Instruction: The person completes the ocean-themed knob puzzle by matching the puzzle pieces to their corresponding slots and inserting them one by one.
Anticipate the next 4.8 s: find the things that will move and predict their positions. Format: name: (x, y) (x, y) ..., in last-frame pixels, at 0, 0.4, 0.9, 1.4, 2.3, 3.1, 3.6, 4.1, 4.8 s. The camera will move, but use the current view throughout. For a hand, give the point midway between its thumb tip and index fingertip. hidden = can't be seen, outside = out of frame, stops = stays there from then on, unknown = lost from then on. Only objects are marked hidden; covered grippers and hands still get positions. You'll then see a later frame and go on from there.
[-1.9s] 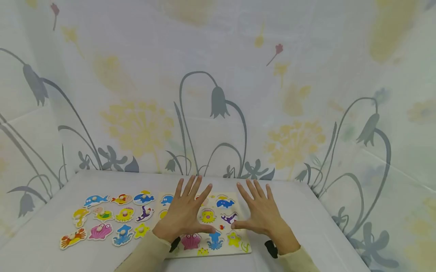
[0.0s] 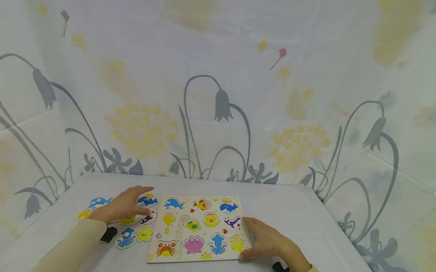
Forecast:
dark blue whale puzzle piece: (146, 199) (146, 199) (149, 200) (149, 201) (156, 198) (193, 204) (210, 206) (223, 206) (230, 207)
left hand: (156, 200) (154, 200) (154, 200) (153, 201) (159, 197) (194, 201) (212, 204) (223, 204) (231, 204)

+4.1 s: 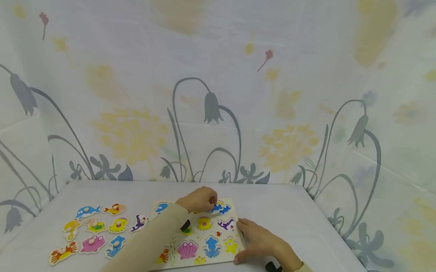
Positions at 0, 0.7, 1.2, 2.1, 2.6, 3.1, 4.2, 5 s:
dark blue whale puzzle piece: (216, 208) (223, 208) stops
left hand: (216, 206) (223, 206) (224, 206) (226, 207) (228, 207) (219, 208) (160, 213) (128, 210)

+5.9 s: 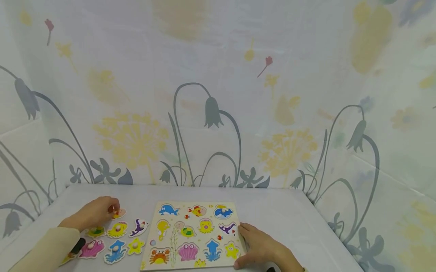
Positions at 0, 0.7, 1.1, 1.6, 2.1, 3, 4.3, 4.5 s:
red and yellow fish puzzle piece: (116, 212) (118, 212) (132, 209) (160, 213) (183, 213) (198, 211) stops
left hand: (120, 214) (121, 212) (136, 209) (161, 212) (186, 212) (199, 210) stops

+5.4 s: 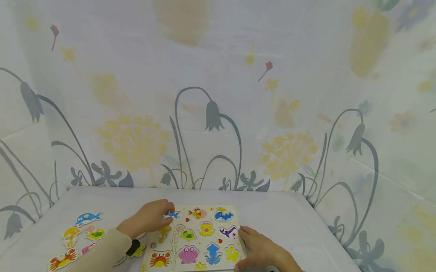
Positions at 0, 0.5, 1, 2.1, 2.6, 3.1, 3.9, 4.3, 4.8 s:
light blue spotted dolphin puzzle piece: (88, 218) (88, 218) hidden (90, 216) (90, 217) (91, 217) (117, 213) (137, 213) (154, 214)
left hand: (175, 217) (151, 219) (125, 216) (100, 216) (94, 217) (95, 216) (121, 211) (140, 212) (157, 212)

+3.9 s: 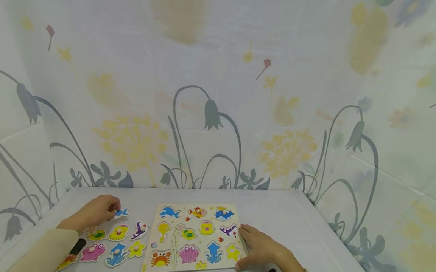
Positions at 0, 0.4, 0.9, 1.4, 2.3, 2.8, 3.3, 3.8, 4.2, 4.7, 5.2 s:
light blue spotted dolphin puzzle piece: (117, 213) (137, 213) (154, 214) (167, 212) stops
left hand: (121, 212) (140, 212) (157, 212) (167, 210) (173, 210) (173, 211) (173, 209) (162, 218) (150, 227) stops

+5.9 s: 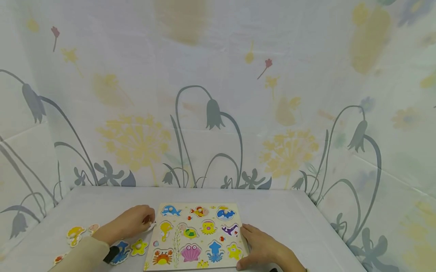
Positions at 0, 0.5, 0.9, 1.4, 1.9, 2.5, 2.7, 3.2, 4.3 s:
purple shark puzzle piece: (149, 226) (164, 224) (183, 222) (209, 225) (226, 230) (232, 231) stops
left hand: (154, 223) (168, 221) (187, 220) (211, 224) (227, 228) (232, 231) (233, 231) (234, 231) (224, 228)

